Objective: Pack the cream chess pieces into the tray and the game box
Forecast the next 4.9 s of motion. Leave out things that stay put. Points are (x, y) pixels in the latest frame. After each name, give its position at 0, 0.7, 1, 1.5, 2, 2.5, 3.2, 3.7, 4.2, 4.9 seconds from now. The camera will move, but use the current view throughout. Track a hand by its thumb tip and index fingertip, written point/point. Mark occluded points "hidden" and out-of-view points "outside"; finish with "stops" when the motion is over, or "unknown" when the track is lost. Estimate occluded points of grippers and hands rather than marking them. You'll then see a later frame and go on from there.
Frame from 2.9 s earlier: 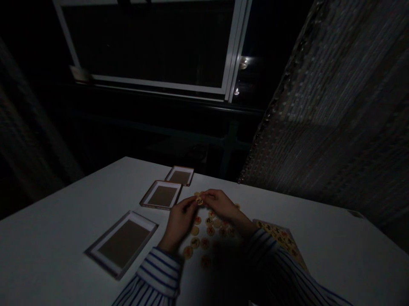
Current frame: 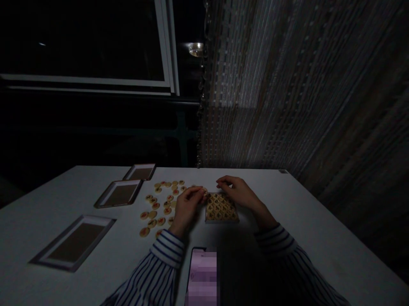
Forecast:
round cream chess piece: (205, 193) (208, 198) (207, 199) (207, 197) (223, 185) (230, 191) (230, 195) stops
left hand: (204, 191)/(203, 189) (208, 199)/(206, 199) (205, 197)/(205, 196) (204, 197)/(204, 195) (204, 198)/(204, 197) (205, 204)/(207, 201) stops
right hand: (220, 184)/(215, 183) (216, 193)/(210, 193) (213, 195)/(208, 195) (208, 203)/(204, 194) (224, 189)/(221, 183) (231, 193)/(230, 191) (230, 197)/(230, 195) stops

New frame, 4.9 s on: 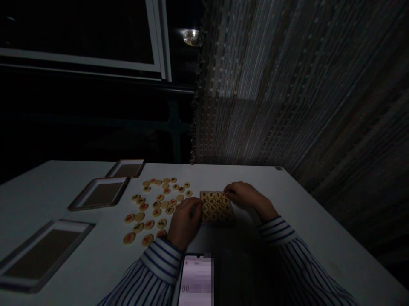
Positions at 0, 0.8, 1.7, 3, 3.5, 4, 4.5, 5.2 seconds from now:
left hand: (200, 206)/(203, 203) (200, 206)/(203, 203) (200, 206)/(203, 204) (200, 206)/(203, 203) (200, 206)/(203, 203) (203, 209)/(204, 201) (204, 224)/(204, 201) (201, 225)/(205, 203)
right hand: (229, 194)/(225, 193) (231, 200)/(224, 198) (232, 201)/(224, 200) (234, 206)/(224, 206) (234, 206)/(224, 207) (233, 204)/(227, 194) (231, 227)/(227, 197) (230, 223)/(223, 198)

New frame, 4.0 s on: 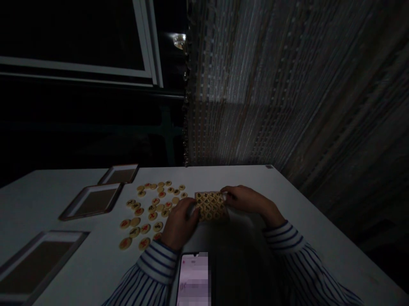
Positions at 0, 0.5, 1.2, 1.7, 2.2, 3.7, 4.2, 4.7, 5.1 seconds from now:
left hand: (198, 209)/(199, 201) (200, 224)/(199, 202) (197, 225)/(200, 203) (197, 223)/(200, 203) (199, 224)/(200, 203) (94, 183)/(101, 177) (93, 174)/(99, 174) (106, 174)/(109, 174) (111, 172)/(114, 172)
right hand: (227, 203)/(221, 193) (225, 224)/(221, 196) (225, 221)/(217, 197) (225, 221)/(218, 197) (224, 223)/(218, 197) (158, 171)/(162, 168) (140, 172)/(140, 175) (135, 175)/(137, 179) (137, 176)/(138, 179)

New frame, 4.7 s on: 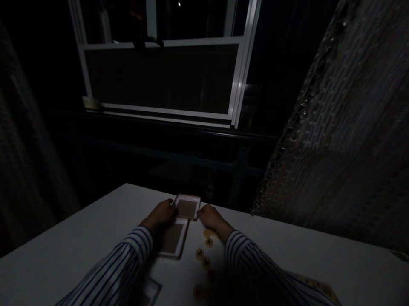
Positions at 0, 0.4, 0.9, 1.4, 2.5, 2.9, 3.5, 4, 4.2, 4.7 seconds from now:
Chinese chess box lid: (187, 207) (190, 208) (197, 203) (211, 202) (258, 224) (277, 239) (303, 258) (317, 274) (326, 285) (333, 299)
left hand: (175, 204)/(175, 204) (180, 204)/(180, 202) (183, 199)/(184, 196) (193, 200)/(194, 193) (236, 239)/(235, 220) (256, 256)/(251, 232) (283, 279)/(269, 247) (291, 294)/(274, 261) outside/(283, 273) outside/(287, 284)
right hand: (199, 213)/(199, 218) (201, 214)/(199, 217) (209, 211)/(206, 215) (229, 213)/(223, 217) (287, 247)/(274, 232) (314, 270)/(297, 249) (351, 301)/(325, 271) outside/(349, 295) outside outside

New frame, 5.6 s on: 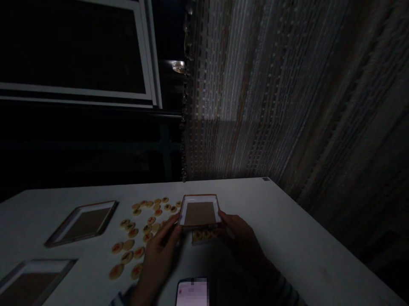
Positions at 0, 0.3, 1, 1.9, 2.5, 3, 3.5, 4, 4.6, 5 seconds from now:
Chinese chess box lid: (199, 212) (199, 214) (196, 219) (199, 228) (202, 237) (205, 244) (195, 227) (192, 214) (198, 210) (201, 211)
left hand: (181, 227)/(179, 215) (183, 233)/(180, 214) (176, 234)/(175, 217) (176, 232)/(173, 218) (176, 229)/(170, 214) (181, 226)/(179, 220) (172, 225)/(177, 223) (168, 220)/(166, 214) (179, 226)/(175, 219) (182, 227)/(180, 222)
right hand: (219, 230)/(217, 213) (221, 228)/(217, 212) (221, 229)/(217, 213) (223, 228)/(217, 216) (223, 227)/(217, 216) (223, 223)/(216, 214) (227, 217)/(216, 215) (223, 220)/(217, 211) (216, 228)/(214, 211) (220, 223)/(217, 210)

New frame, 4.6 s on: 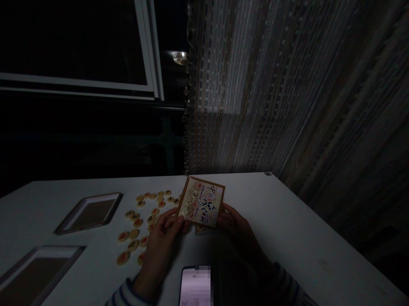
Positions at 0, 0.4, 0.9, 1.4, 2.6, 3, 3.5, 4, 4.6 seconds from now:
Chinese chess box lid: (201, 202) (205, 202) (203, 205) (199, 211) (196, 203) (200, 202) (204, 201) (204, 201) (199, 198)
left hand: (183, 216)/(179, 210) (186, 217)/(184, 213) (185, 217)/(183, 210) (176, 214)/(169, 201) (172, 213)/(169, 205) (178, 214)/(174, 208) (184, 216)/(178, 208) (184, 218)/(183, 212) (182, 218)/(179, 211)

